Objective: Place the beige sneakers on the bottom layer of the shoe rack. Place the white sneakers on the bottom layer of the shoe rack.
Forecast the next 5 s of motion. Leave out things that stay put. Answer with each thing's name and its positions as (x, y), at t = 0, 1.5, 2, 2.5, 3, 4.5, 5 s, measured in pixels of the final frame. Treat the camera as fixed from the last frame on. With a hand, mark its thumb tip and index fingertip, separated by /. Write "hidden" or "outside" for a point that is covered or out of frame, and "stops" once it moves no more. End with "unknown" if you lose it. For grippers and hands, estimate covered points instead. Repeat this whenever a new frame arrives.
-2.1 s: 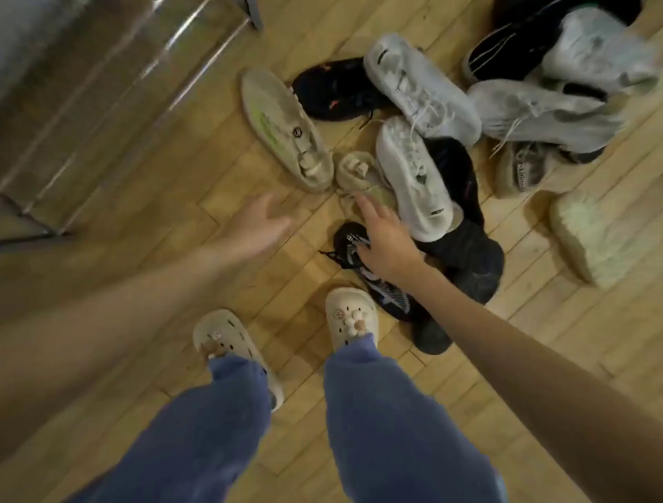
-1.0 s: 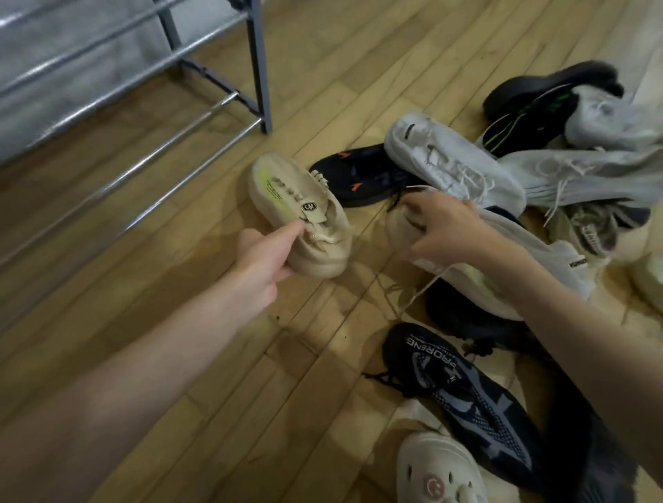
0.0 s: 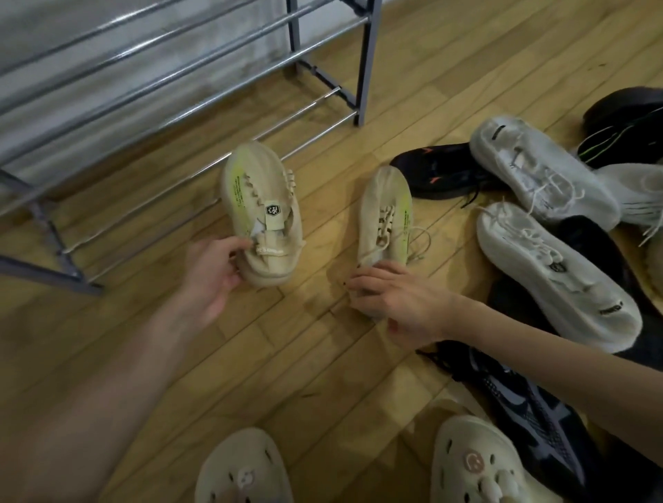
beige sneaker with lime accent: (262, 214) (254, 148) (253, 122) stops
beige sneaker with lime accent: (385, 226) (339, 115) (325, 81) (329, 97) stops
white sneaker: (557, 276) (557, 276) (557, 276) (557, 276) (526, 269) (387, 199) (359, 197)
left hand: (253, 246)/(256, 239) (256, 174)/(259, 169) (259, 143)/(259, 138) (264, 155)/(265, 153) (400, 221)/(395, 204) (372, 260)/(377, 235) (343, 261)/(350, 233)
right hand: (389, 323)/(355, 304) (335, 153)/(342, 116) (312, 125)/(322, 129) (367, 171)/(374, 141) (503, 250)/(549, 201) (490, 203)/(527, 150) (498, 175)/(521, 123)

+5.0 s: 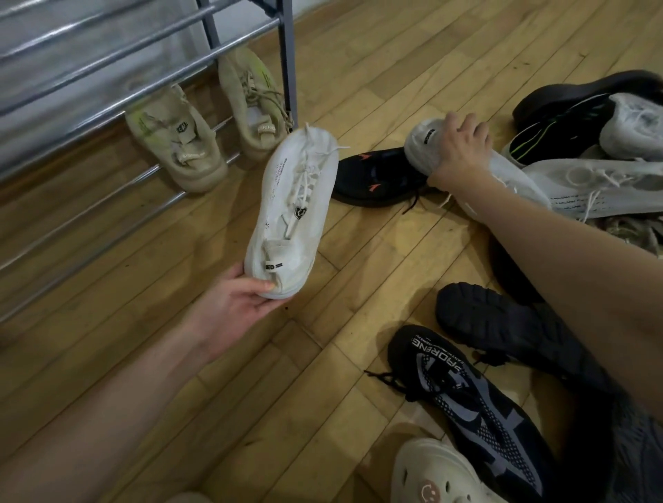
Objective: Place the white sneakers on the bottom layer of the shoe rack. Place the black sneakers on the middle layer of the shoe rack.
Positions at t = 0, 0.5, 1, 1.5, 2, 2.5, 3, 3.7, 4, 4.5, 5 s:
white sneaker: (292, 213) (186, 229) (112, 306) (89, 294) outside outside outside stops
white sneaker: (479, 171) (356, 226) (299, 301) (271, 304) (96, 218) (85, 190) (101, 201) stops
black sneaker with gray pattern: (513, 330) (513, 330) (513, 330) (513, 330) (513, 330) (513, 330) (513, 330) (513, 330) (517, 326) (532, 289) (504, 274)
left hand: (275, 288)/(285, 254) (179, 331)/(199, 276) (128, 402)/(148, 343) (114, 390)/(129, 338) (1, 336)/(10, 310) (4, 298)/(17, 293) (132, 336)/(137, 327) (397, 312)/(407, 310) (479, 337)/(488, 287) (461, 280)/(476, 273) (466, 297)/(449, 265)
right hand: (436, 178)/(452, 125) (323, 270)/(284, 239) (252, 341)/(294, 268) (239, 369)/(292, 279) (83, 293)/(116, 199) (71, 240)/(89, 169) (219, 275)/(213, 223) (519, 316)/(529, 276) (568, 350)/(580, 316) (542, 388)/(563, 360) (459, 406)/(493, 347)

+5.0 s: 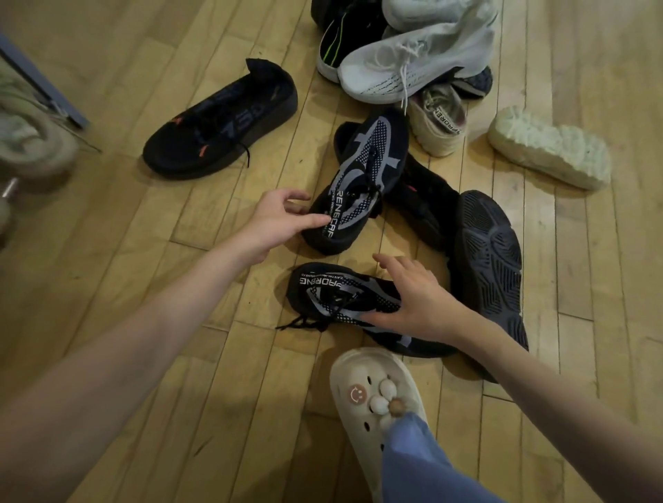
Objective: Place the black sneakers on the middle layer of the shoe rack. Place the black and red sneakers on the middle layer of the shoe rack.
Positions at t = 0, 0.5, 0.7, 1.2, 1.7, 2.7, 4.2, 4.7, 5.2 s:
black sneaker with gray pattern: (357, 181) (257, 195) (189, 243) (133, 224) (168, 272) outside outside stops
black sneaker with gray pattern: (365, 306) (358, 290) (308, 266) (168, 281) outside outside outside stops
black and red sneaker: (420, 197) (420, 197) (420, 197) (420, 197) (420, 197) (420, 197) (420, 197) (420, 197) (359, 185)
left hand: (329, 218)/(310, 196) (210, 251)/(204, 229) (159, 305)/(146, 285) (122, 372)/(95, 334) outside outside outside (219, 241)/(214, 222) (224, 247)/(221, 230)
right hand: (358, 312)/(370, 249) (339, 315)/(329, 251) (306, 301)/(268, 248) (196, 309)/(95, 279) (122, 314)/(213, 245) outside (176, 169)/(159, 126) (369, 207)/(384, 150) (348, 208)/(364, 147)

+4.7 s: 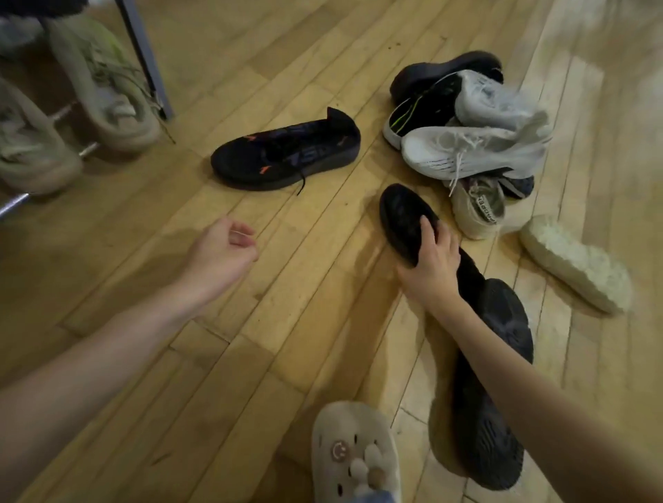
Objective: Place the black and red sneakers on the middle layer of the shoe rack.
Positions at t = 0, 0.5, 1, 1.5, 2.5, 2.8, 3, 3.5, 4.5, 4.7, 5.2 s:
black 750 sneaker with orange marks: (287, 152) (287, 152) (292, 149) (272, 198) (224, 271) (224, 274) (194, 284) (80, 248) (278, 242) (236, 244) (198, 266)
black and red sneaker: (427, 241) (396, 242) (364, 219) (374, 228) (315, 252) (311, 246) (305, 241) (249, 203) (336, 308) stops
black and red sneaker: (494, 384) (494, 384) (494, 384) (494, 384) (494, 384) (494, 384) (494, 384) (494, 384) (473, 376) (431, 322) (384, 316)
left hand: (255, 253)/(257, 235) (257, 260)/(259, 244) (292, 189)/(260, 130) (242, 231)/(240, 169) (301, 285)/(231, 307) (274, 303)/(255, 304) (227, 307)/(210, 304) (87, 317)/outside (252, 292)/(213, 256) (219, 292)/(175, 262) (191, 309)/(144, 291)
right hand: (397, 264)/(426, 218) (379, 260)/(409, 210) (352, 197)/(386, 203) (356, 211)/(397, 211) (341, 266)/(360, 244) (310, 305)/(356, 254) (303, 305)/(350, 241) (262, 283)/(333, 206) (419, 315)/(458, 288) (431, 260)/(418, 250) (415, 243)/(376, 254)

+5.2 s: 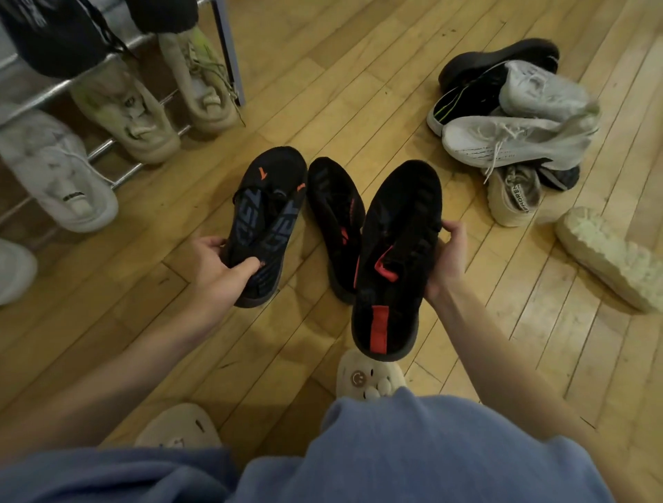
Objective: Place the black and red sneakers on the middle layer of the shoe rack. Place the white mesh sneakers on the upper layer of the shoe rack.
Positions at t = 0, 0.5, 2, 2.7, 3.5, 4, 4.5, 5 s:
black 750 sneaker with orange marks: (264, 224) (258, 243) (265, 260) stops
black and red sneaker: (337, 226) (337, 226) (141, 144) outside outside stops
black and red sneaker: (397, 259) (350, 240) outside outside hidden hidden hidden hidden
white mesh sneaker: (518, 141) (518, 141) (518, 141) (518, 141) (518, 141) (518, 141) (475, 101) (386, 149)
left hand: (257, 256)/(226, 239) (272, 247)/(258, 244) outside outside (215, 210)/(218, 205) (366, 169)/(371, 164) (367, 195)/(362, 181) (363, 191)/(368, 180)
right hand: (438, 220)/(404, 227) (399, 199)/(369, 208) (144, 233)/(149, 148) outside (304, 188)/(313, 136) (482, 167)/(500, 113) (444, 119)/(475, 90) (442, 85)/(421, 127)

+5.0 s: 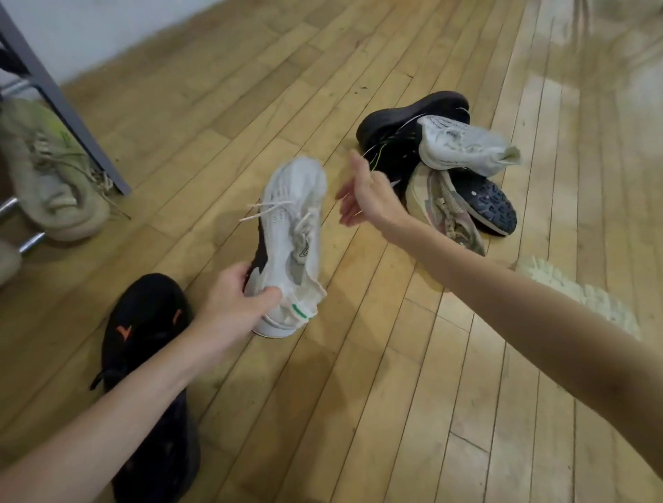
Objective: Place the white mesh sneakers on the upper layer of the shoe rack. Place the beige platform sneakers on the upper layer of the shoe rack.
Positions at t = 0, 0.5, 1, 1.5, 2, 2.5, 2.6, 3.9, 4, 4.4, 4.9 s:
white mesh sneaker: (288, 247) (274, 253) (195, 247) (111, 303) (99, 326) outside outside hidden hidden hidden hidden
white mesh sneaker: (466, 145) (471, 146) (380, 205) (317, 265) (313, 279) (213, 197) (157, 155) outside outside outside hidden
left hand: (277, 291)/(280, 277) (257, 309)/(266, 286) (188, 313)/(200, 280) (106, 384)/(121, 342) (90, 424)/(104, 367) outside outside unknown
right hand: (351, 153)/(338, 200) (415, 148)/(435, 133) (307, 171)/(313, 161) (278, 264)/(280, 214) (332, 308)/(351, 265) (239, 284)/(261, 214) (190, 253)/(212, 184) unknown

